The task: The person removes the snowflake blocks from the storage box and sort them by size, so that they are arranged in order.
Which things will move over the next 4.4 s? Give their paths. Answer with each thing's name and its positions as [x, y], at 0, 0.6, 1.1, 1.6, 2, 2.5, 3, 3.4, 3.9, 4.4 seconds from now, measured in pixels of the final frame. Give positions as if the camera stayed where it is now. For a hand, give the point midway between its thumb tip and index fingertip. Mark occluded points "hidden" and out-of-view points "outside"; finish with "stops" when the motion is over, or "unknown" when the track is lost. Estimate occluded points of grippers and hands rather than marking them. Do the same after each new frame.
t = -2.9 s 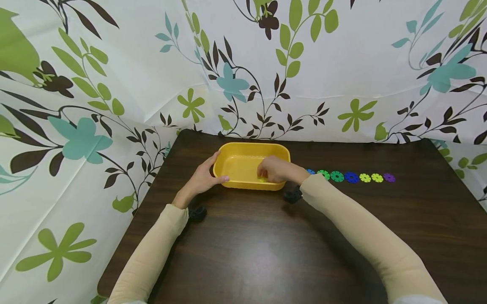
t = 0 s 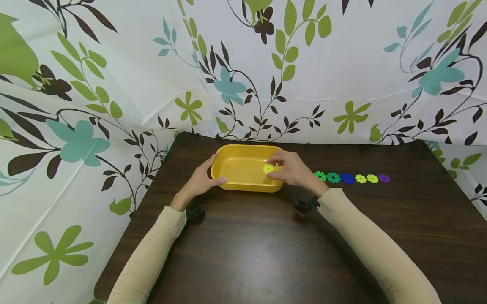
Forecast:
small neon yellow snowflake block: [268, 169] [295, 168] [328, 170] [361, 172] [383, 175] [397, 178] stops
right hand: [266, 171] [294, 170] [328, 173] [363, 174] [386, 175] [404, 178] [403, 177] [403, 179] [406, 176] [406, 175]

